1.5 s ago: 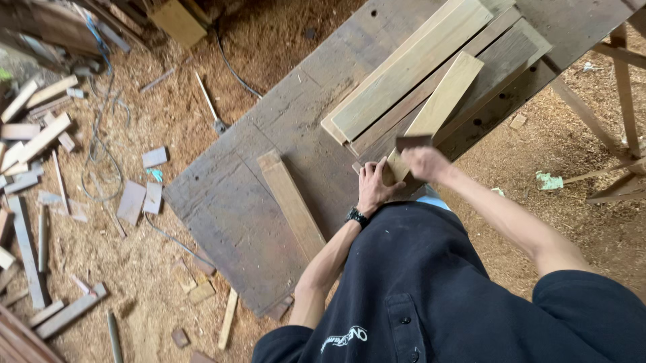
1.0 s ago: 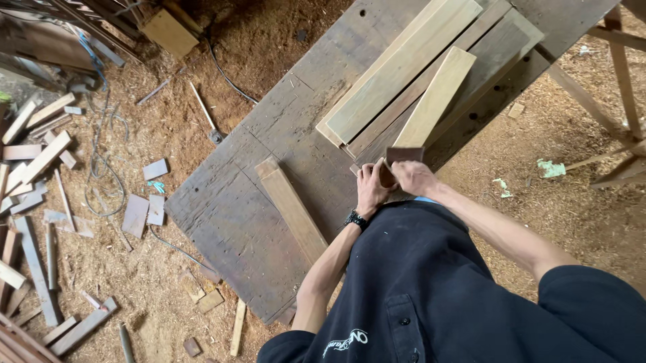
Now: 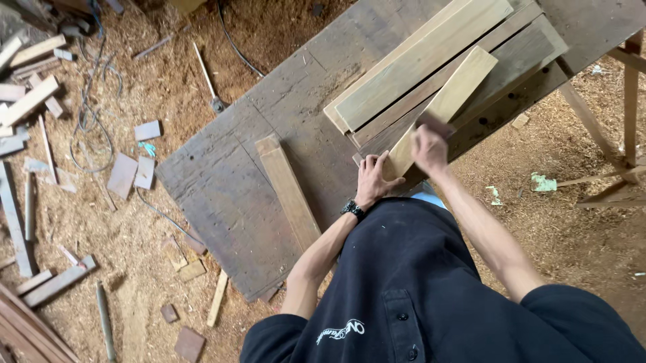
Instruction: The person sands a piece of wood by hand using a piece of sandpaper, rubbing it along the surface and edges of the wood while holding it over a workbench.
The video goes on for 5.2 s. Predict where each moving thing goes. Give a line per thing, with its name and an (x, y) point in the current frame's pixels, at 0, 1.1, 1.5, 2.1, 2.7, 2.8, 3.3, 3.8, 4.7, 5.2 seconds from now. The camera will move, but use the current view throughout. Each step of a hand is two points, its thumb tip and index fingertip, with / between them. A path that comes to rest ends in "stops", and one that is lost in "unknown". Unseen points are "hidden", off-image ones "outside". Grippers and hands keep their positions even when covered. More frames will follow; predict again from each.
short pale wooden plank: (436, 114) (434, 111) (415, 115) (414, 115) (410, 113) (412, 114) (416, 110) stops
dark brown sandpaper sheet: (434, 126) (456, 112) (459, 127) (396, 153) (403, 146) (399, 155) (396, 146) (404, 125) (429, 98) (407, 116)
left hand: (403, 181)/(385, 151) (396, 185)/(390, 162) (374, 175)/(379, 177) (374, 168)/(365, 181) (375, 172)/(361, 181) (374, 172)/(361, 180) (381, 172)/(379, 159) (394, 174)/(391, 149) stops
right hand: (414, 132)/(416, 142) (464, 102)/(464, 110) (468, 118)/(467, 126) (384, 169)/(388, 165) (387, 155)/(391, 159) (386, 168)/(389, 166) (385, 156)/(387, 156) (392, 133)/(392, 136) (415, 109)/(417, 118) (403, 126)/(402, 133)

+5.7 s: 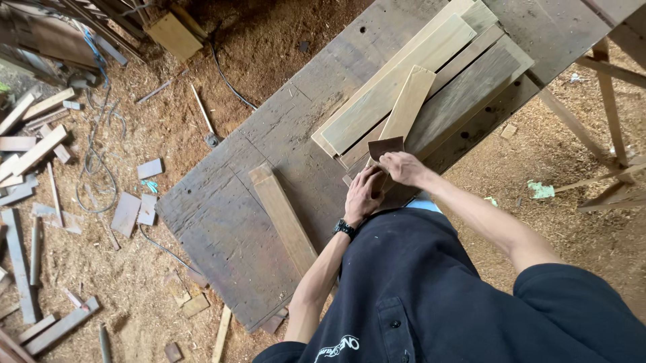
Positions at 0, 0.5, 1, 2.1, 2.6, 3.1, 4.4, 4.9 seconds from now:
dark brown sandpaper sheet: (387, 149) (387, 152) (389, 147) (397, 142) (409, 128) (418, 121) (378, 152) (384, 132)
right hand: (383, 161)/(387, 163) (380, 163)/(383, 165) (379, 160)/(384, 163) (390, 156)/(393, 160) (394, 139)/(398, 145) (400, 125)/(405, 130) (390, 160)/(377, 151) (390, 147)/(390, 135)

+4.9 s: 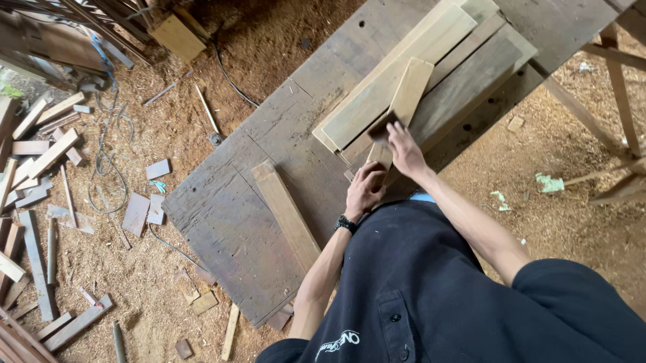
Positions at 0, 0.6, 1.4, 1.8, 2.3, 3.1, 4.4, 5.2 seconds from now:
dark brown sandpaper sheet: (384, 128) (376, 141) (380, 120) (371, 150) (372, 146) (374, 123) (366, 132) (373, 141)
left hand: (384, 188)/(384, 172) (384, 189)/(372, 164) (384, 188)/(360, 157) stops
right hand: (390, 143)/(390, 131) (388, 154)/(381, 143) (394, 126)/(383, 118) (385, 155)/(372, 147) (387, 153)/(374, 144) (388, 130)/(379, 124) (375, 137)/(370, 145) (390, 143)/(379, 143)

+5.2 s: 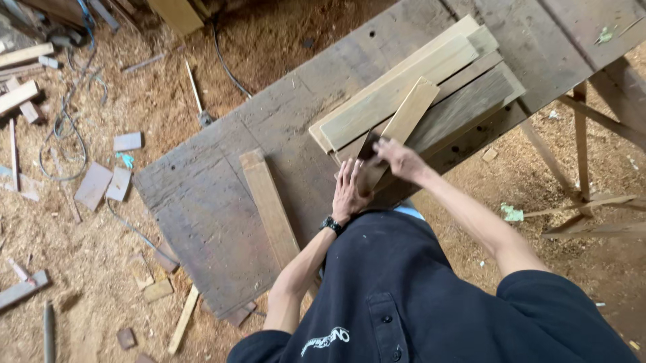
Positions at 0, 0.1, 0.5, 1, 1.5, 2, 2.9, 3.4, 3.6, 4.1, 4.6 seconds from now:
dark brown sandpaper sheet: (370, 147) (383, 129) (373, 160) (374, 164) (374, 155) (387, 139) (408, 136) (399, 157) (409, 144) (408, 133) (409, 127)
right hand: (386, 152)/(375, 150) (396, 137)/(387, 133) (388, 164)/(377, 160) (384, 176)/(379, 170) (381, 171)/(378, 164) (387, 155)/(384, 149) (394, 145)/(397, 142) (386, 171)/(387, 160) (393, 154)/(394, 155) (391, 133)/(393, 139) (390, 135)/(392, 138)

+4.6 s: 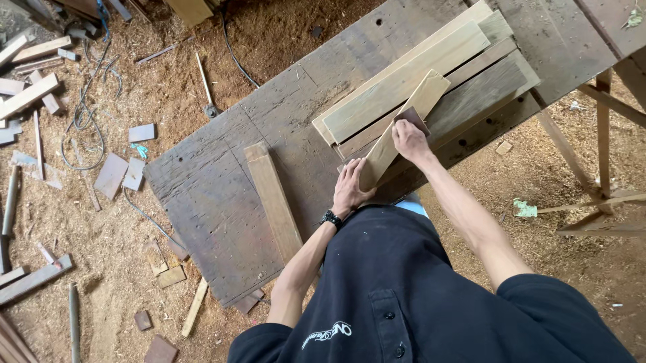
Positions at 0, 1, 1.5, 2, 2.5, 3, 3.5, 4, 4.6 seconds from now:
short pale wooden plank: (400, 130) (392, 141) (393, 137) stops
dark brown sandpaper sheet: (412, 122) (396, 141) (388, 137) (412, 102) (400, 116) (390, 145) (384, 147) (396, 127) (387, 139)
left hand: (375, 189)/(362, 158) (386, 166)/(381, 149) (385, 168)/(378, 149) (381, 177)/(370, 154) (380, 177)/(362, 144) stops
right hand: (392, 130)/(394, 133) (404, 168)/(386, 148) (395, 149)/(384, 138) (402, 113)/(403, 115) (390, 132)/(390, 138) (386, 156)/(388, 156) (378, 160)/(378, 156) (387, 139)/(389, 136) (382, 152)/(383, 149)

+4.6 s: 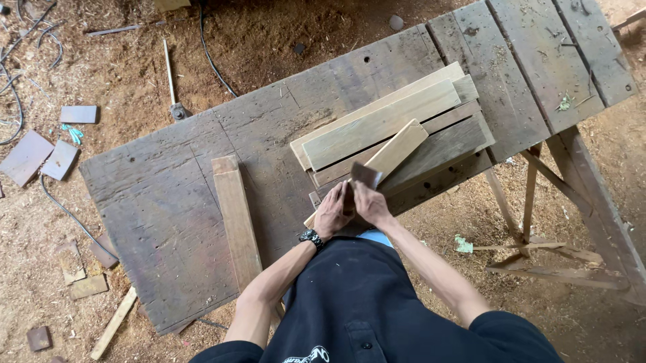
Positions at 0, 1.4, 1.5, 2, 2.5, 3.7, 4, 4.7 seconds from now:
dark brown sandpaper sheet: (365, 176) (401, 141) (402, 141) (400, 140) (399, 142) (403, 134) (356, 168) (408, 134)
right hand: (359, 188)/(359, 184) (392, 150)/(392, 158) (391, 150)/(390, 155) (390, 150)/(393, 148) (389, 152)/(390, 161) (392, 146)/(394, 147) (361, 181)/(361, 184) (401, 144)/(405, 139)

